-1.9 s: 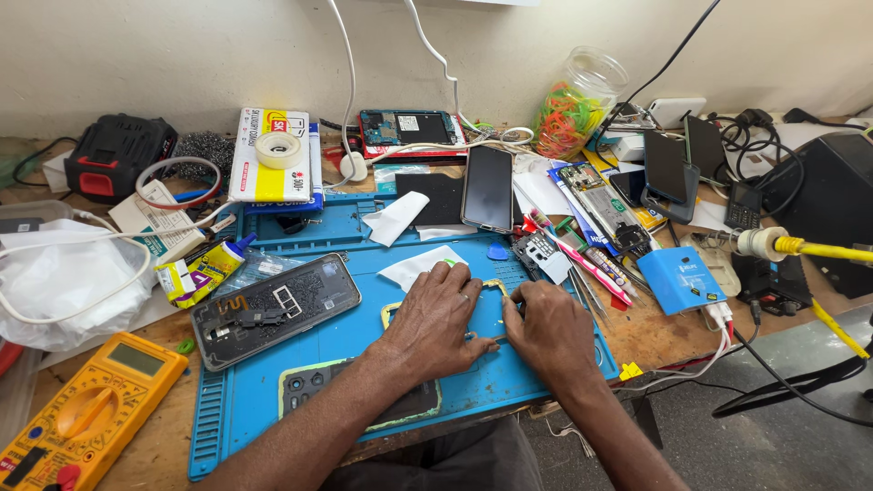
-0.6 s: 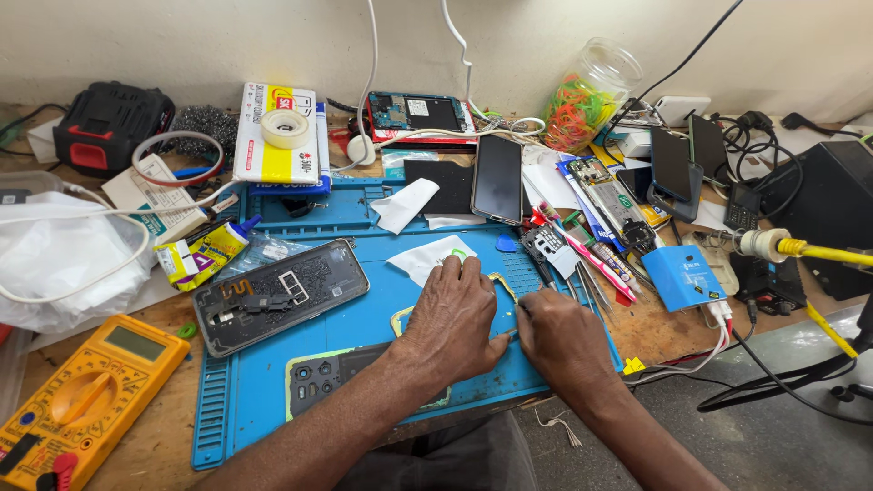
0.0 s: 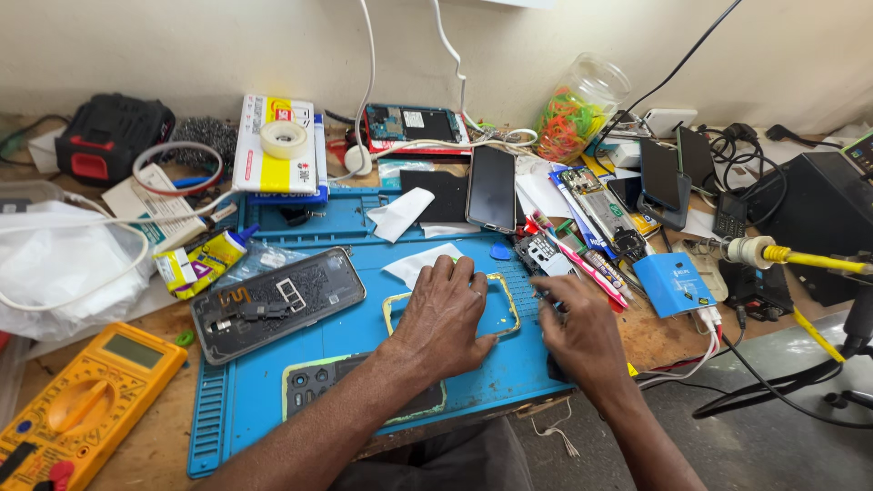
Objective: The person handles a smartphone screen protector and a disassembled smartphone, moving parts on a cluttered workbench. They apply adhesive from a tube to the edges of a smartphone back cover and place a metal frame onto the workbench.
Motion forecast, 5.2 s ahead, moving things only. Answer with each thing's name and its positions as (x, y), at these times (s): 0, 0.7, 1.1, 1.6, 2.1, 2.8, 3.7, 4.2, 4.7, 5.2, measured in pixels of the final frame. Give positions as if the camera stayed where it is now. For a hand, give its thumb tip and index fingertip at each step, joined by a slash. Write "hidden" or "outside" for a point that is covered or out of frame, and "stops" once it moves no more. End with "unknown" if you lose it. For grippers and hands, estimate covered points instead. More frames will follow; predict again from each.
yellow-edged metal phone frame: (452, 311) (463, 318) (457, 308) (461, 313) (454, 307) (436, 286) (445, 287) stops
crumpled white cleaning cloth: hidden hidden hidden (548, 296) (540, 292) (559, 324) (437, 359) (430, 370) (396, 344) (537, 356)
left hand: (488, 343)/(474, 286) (484, 362)/(461, 302) (472, 348)/(463, 282) (471, 363)/(463, 277) (463, 349)/(451, 284) (429, 328)/(410, 241) (398, 412)/(400, 363) (389, 402)/(400, 360) (386, 406)/(392, 367) (345, 408)/(332, 343)
right hand: (543, 304)/(534, 282) (519, 313)/(524, 311) (550, 296)/(553, 264) (552, 305)/(553, 294) (545, 295)/(541, 286) (436, 410)/(439, 343) (444, 362)/(428, 345) (446, 361)/(437, 359) (419, 336)/(412, 333) (548, 355)/(531, 312)

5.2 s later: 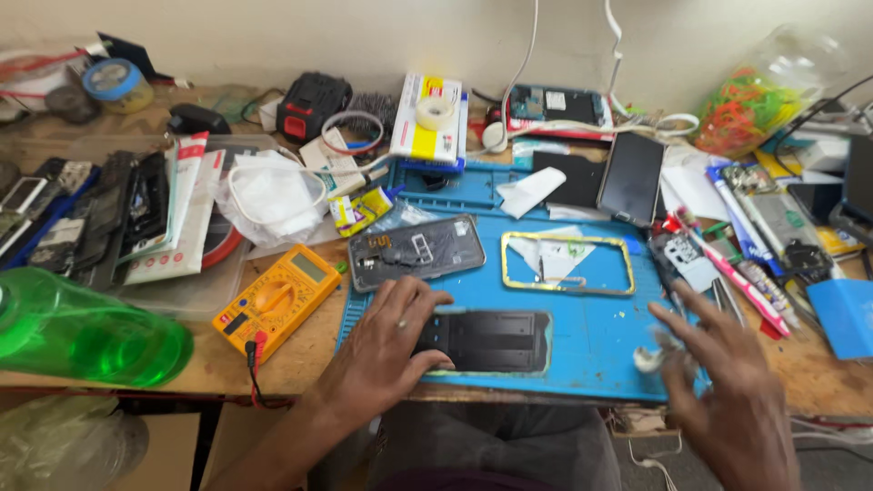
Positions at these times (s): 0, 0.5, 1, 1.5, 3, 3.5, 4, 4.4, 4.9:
green-edged black phone back cover: (480, 341) (504, 393) (462, 353) (487, 352) (487, 352) (487, 352) (484, 336) stops
yellow adhesive tube: (360, 209) (360, 209) (360, 209) (360, 209) (491, 477) (596, 325) (527, 300) stops
crumpled white cleaning cloth: (656, 353) (606, 410) (628, 330) (666, 327) stops
small blue tube cap: (390, 191) (390, 191) hidden hidden (440, 484) (389, 337) hidden hidden hidden
left hand: (448, 358)/(446, 299) (445, 344)/(447, 333) (402, 321)/(421, 278) (314, 265)/(319, 242) (454, 486)/(420, 470) (388, 352)/(382, 338) (464, 372)/(452, 308) stops
right hand: (668, 364)/(656, 313) (602, 412)/(595, 375) (593, 364)/(611, 316) (597, 355)/(586, 353) (506, 483)/(499, 446) (597, 342)/(593, 323) (523, 300)/(523, 292) stops

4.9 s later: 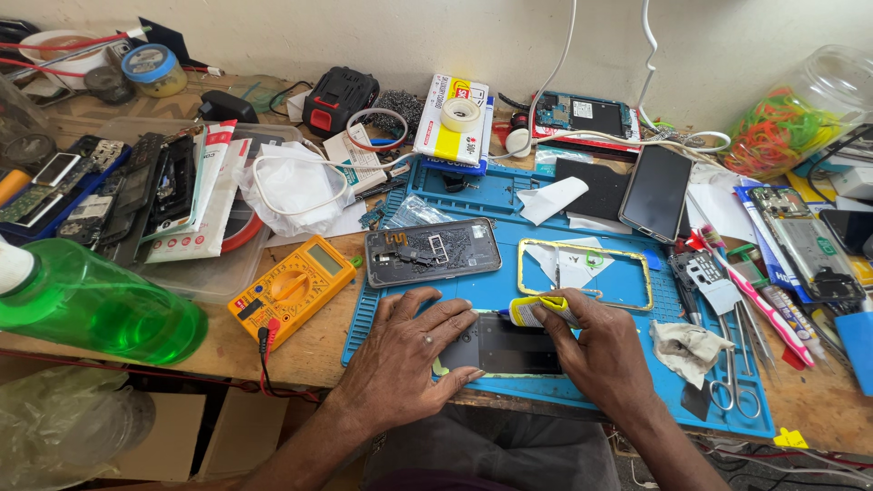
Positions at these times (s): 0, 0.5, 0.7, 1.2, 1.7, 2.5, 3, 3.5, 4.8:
yellow adhesive tube: (542, 311) (558, 312) (561, 311) (571, 311) (583, 310) (622, 312) (574, 309) (564, 314) (613, 313)
right hand: (537, 313)/(542, 303) (550, 315)/(552, 299) (551, 312)/(554, 298) (558, 310)/(559, 298) (571, 312)/(572, 302) (603, 316)/(602, 295) (555, 312)/(556, 298) (551, 316)/(556, 304) (586, 314)/(590, 305)

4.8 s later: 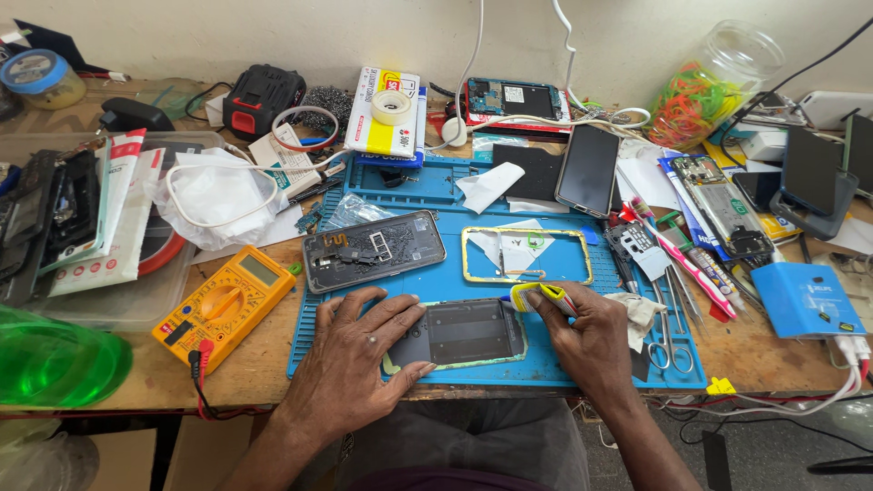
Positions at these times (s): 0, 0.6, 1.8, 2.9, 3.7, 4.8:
yellow adhesive tube: (542, 296) (553, 294) (564, 299) (571, 326) (577, 344) (513, 369)
right hand: (530, 298)/(534, 289) (541, 295)/(542, 296) (552, 299)/(556, 291) (559, 325)/(563, 316) (565, 344)/(568, 331) (505, 369)/(506, 358)

